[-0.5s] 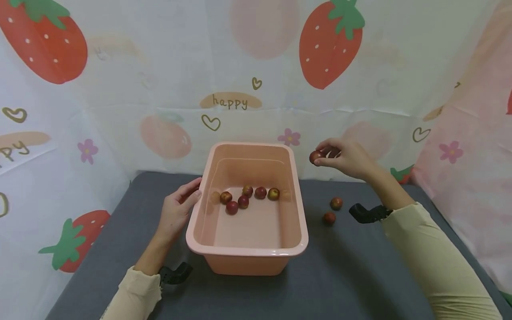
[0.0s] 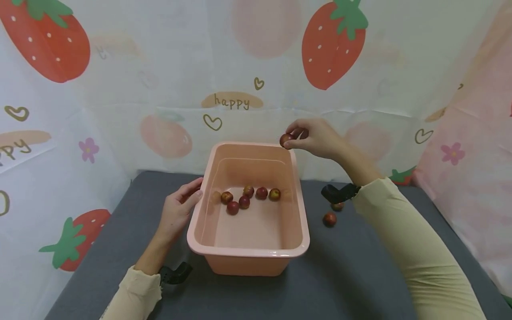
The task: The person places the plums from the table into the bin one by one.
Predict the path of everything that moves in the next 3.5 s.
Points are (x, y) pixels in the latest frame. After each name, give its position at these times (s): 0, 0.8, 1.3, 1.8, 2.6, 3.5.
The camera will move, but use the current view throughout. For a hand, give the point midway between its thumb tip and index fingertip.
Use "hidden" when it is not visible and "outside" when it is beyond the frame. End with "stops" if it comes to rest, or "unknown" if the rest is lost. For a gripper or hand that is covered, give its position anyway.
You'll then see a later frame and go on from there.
small red plum: (286, 140) (235, 162) (222, 180) (224, 190) (225, 235) hidden
right hand: (279, 143) (233, 163) (221, 180) (221, 191) (221, 192) unknown

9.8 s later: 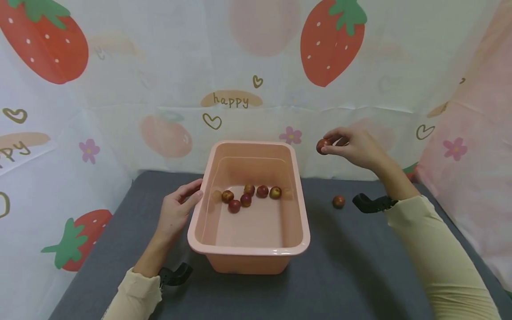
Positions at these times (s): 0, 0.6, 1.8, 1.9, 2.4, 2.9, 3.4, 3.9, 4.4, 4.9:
small red plum: (322, 147) (295, 139) (227, 166) (223, 172) (221, 185) (225, 188) (225, 190) (256, 210) stops
right hand: (315, 148) (288, 141) (224, 171) (222, 174) (219, 185) (221, 191) (221, 192) (221, 190) (220, 177) (244, 159)

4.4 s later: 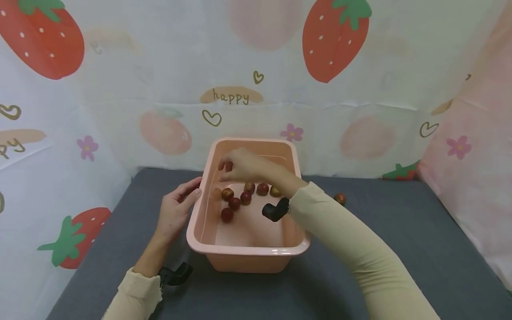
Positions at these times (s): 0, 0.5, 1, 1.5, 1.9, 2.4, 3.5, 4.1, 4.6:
small red plum: (340, 200) (340, 200) (340, 200) (340, 200) (340, 200) (340, 200) (336, 199) (336, 188) (337, 180)
right hand: (220, 175) (244, 157) (285, 151) (312, 157) (322, 173) (329, 185) (325, 193) (324, 184) (326, 175)

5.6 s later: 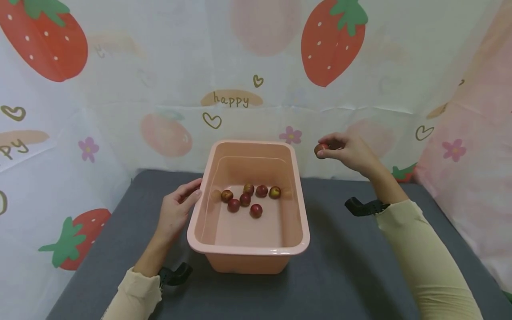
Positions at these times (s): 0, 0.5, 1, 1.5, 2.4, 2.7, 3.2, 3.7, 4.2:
small red plum: (320, 150) (294, 140) (262, 145) (242, 155) (228, 175) (227, 179) (229, 188) (229, 192) (224, 245)
right hand: (310, 149) (285, 142) (256, 147) (236, 156) (224, 177) (222, 180) (224, 190) stops

